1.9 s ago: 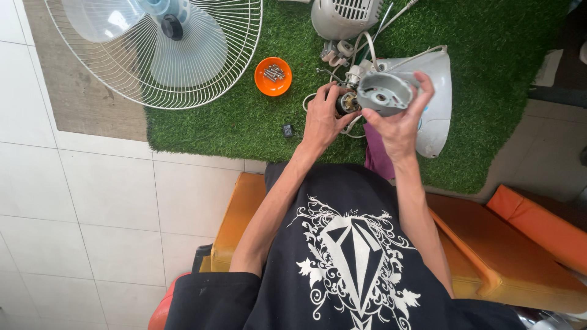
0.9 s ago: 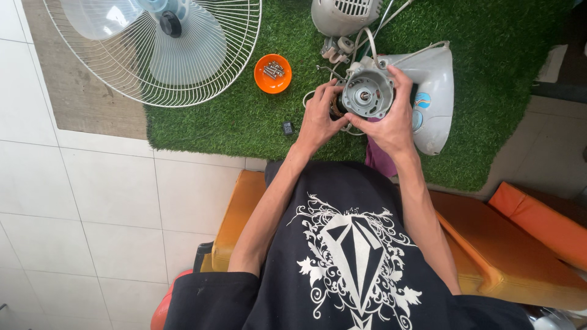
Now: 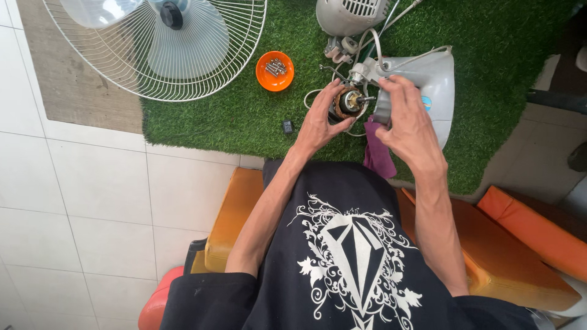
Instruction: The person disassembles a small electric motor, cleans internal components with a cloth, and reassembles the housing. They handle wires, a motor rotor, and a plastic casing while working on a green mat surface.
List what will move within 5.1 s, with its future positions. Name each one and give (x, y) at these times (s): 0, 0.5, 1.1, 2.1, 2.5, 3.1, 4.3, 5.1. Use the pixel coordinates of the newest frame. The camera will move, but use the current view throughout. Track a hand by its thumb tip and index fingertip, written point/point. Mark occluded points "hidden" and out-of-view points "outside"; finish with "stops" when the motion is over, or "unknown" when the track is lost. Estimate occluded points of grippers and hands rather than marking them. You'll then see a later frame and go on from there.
gray metal motor end cover: (383, 106) (365, 102) (391, 110) (373, 114) stops
left hand: (353, 122)/(343, 86) (353, 122)/(343, 86) (361, 111)/(363, 94) (352, 113)/(349, 83) (351, 114)/(350, 86) (348, 116)/(350, 85) (352, 112)/(353, 83) (353, 118)/(350, 83)
right hand: (380, 131)/(384, 81) (366, 130)/(368, 84) (379, 130)/(406, 90) (351, 104)/(364, 97) (352, 104)/(363, 99) (355, 109)/(363, 98) (353, 103)/(361, 95) (355, 114)/(358, 101)

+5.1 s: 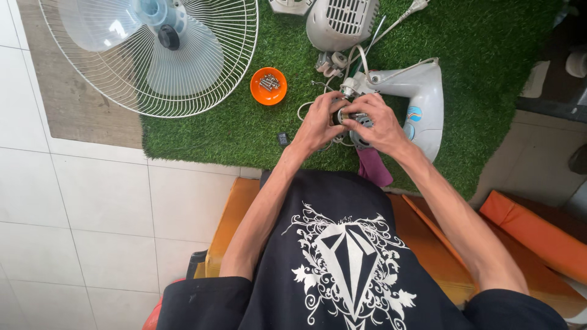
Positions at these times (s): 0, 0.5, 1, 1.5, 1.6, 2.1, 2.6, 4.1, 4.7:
left hand: (344, 128)/(339, 94) (346, 125)/(347, 99) (343, 127)/(344, 95) (348, 132)/(349, 100) (344, 130)/(347, 99) (343, 132)/(349, 101) (344, 132)/(347, 101) (344, 128)/(350, 100) (345, 131)/(357, 107)
right hand: (345, 125)/(347, 112) (345, 117)/(358, 115) (347, 119)/(357, 112) (352, 126)/(357, 100) (342, 122)/(363, 104) (351, 126)/(359, 114) (345, 119)/(364, 108) (343, 119)/(359, 117) (348, 126)/(373, 102)

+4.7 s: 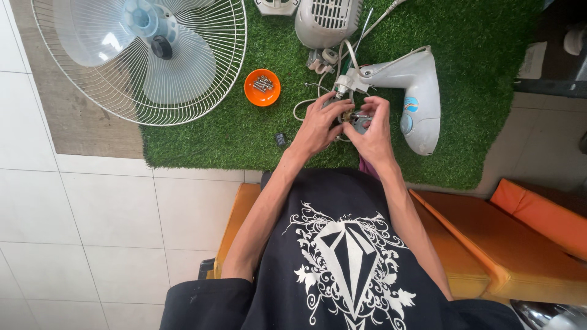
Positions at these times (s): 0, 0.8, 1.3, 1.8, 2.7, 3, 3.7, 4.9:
right hand: (344, 124)/(367, 98) (353, 124)/(359, 110) stops

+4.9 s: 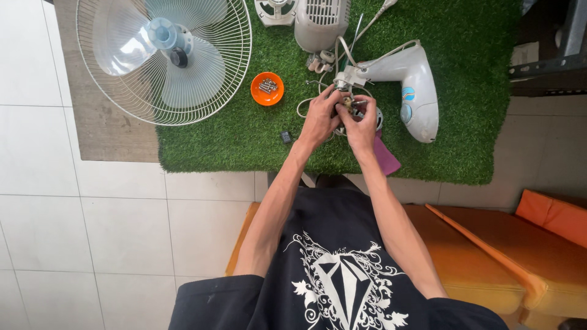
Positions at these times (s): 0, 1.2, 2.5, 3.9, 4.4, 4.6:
right hand: (339, 107)/(354, 98) (340, 108)/(345, 97) (349, 100)/(357, 98) (353, 101)/(357, 92) stops

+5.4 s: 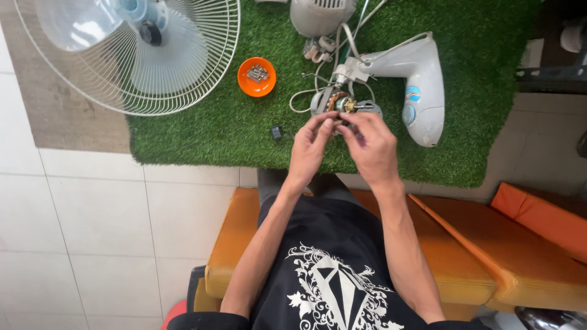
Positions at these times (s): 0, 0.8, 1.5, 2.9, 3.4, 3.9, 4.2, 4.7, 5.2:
electric motor with rotor and shaft: (334, 103) (334, 103) (334, 103) (329, 120) stops
purple cloth: (360, 139) (360, 139) (360, 139) (360, 139) (360, 139) (360, 139) (360, 139) (360, 139) (359, 163)
yellowish plastic shaft spacer: (350, 105) (350, 105) (350, 105) (340, 118) (342, 118) (345, 119) (392, 114) (372, 115) (365, 109)
small dark washers: (337, 122) (256, 107) (248, 93) stops
left hand: (331, 123)/(337, 113) (265, 104)/(260, 101) (255, 102)/(250, 94) (336, 140)/(337, 104) (335, 137)/(338, 104) (336, 139)/(338, 104) (336, 139)/(337, 104) (336, 135)/(336, 107) (336, 132)/(328, 106)
right hand: (340, 129)/(344, 115) (291, 157)/(292, 144) (306, 165)/(308, 155) (341, 125)/(345, 112) (334, 124)/(347, 113) (339, 125)/(345, 111) (378, 119)/(387, 104) (364, 123)/(375, 109) (366, 132)/(382, 122)

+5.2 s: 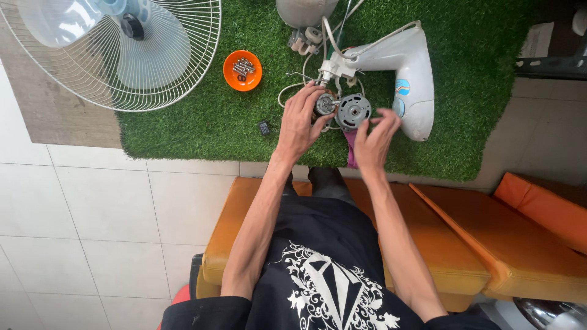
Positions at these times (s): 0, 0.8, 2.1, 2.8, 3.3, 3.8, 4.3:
purple cloth: (353, 148) (355, 117) (342, 102) (337, 112) (346, 114) (366, 123) (330, 104)
yellowish plastic shaft spacer: (361, 93) (350, 83) (350, 83) (350, 83) (350, 83) hidden hidden
left hand: (331, 117)/(323, 91) (330, 115)/(322, 86) (334, 120)/(328, 90) (331, 121)/(332, 96) (333, 128)/(333, 98) (336, 128)/(334, 99) (337, 130)/(334, 99)
right hand: (363, 117)/(380, 106) (362, 116)/(375, 113) (352, 106)/(358, 92) (339, 110)/(349, 100) (340, 120)/(357, 104) (370, 119)/(378, 114) (335, 116)/(343, 102)

